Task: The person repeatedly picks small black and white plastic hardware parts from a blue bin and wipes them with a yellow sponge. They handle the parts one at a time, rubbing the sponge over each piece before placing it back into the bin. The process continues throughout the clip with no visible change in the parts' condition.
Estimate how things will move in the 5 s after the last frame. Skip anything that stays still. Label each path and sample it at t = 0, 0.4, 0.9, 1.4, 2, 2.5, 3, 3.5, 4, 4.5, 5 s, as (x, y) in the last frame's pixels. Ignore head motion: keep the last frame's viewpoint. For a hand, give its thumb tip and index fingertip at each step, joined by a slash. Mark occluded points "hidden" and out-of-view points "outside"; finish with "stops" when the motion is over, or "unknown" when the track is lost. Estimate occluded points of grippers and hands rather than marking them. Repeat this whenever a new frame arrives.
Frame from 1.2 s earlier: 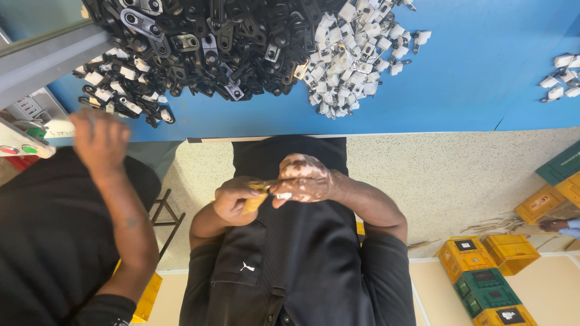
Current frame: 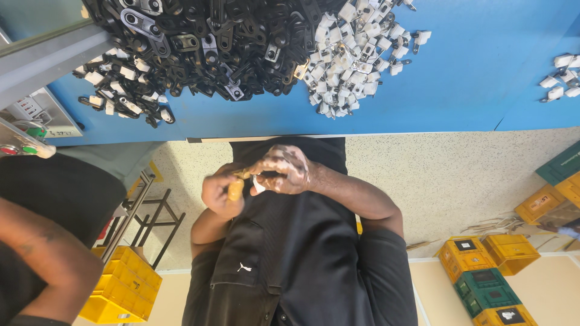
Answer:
black smartphone: hidden hidden hidden hidden (207, 179) (180, 192) (249, 169) (277, 161) (276, 160) (277, 184) (264, 218)
small black and white plastic part: (256, 183) (236, 168) hidden hidden hidden hidden hidden hidden hidden hidden hidden
left hand: (240, 185)/(232, 175) (226, 165)/(224, 151) (206, 140)/(205, 134) (249, 132)/(241, 122) (239, 210)/(218, 193) (185, 228)/(156, 195) (265, 200)/(261, 176) (237, 168)/(237, 155) (236, 150)/(238, 141) (253, 112)/(253, 102) (255, 109)/(250, 102)
right hand: (254, 184)/(260, 169) (235, 176)/(232, 160) (238, 169)/(230, 147) (228, 182)/(226, 165) (220, 180)/(214, 157) (213, 208)/(170, 178) (282, 174)/(222, 145) (286, 188)/(278, 146) (301, 179)/(296, 147) (315, 196)/(286, 176) (301, 213)/(265, 207)

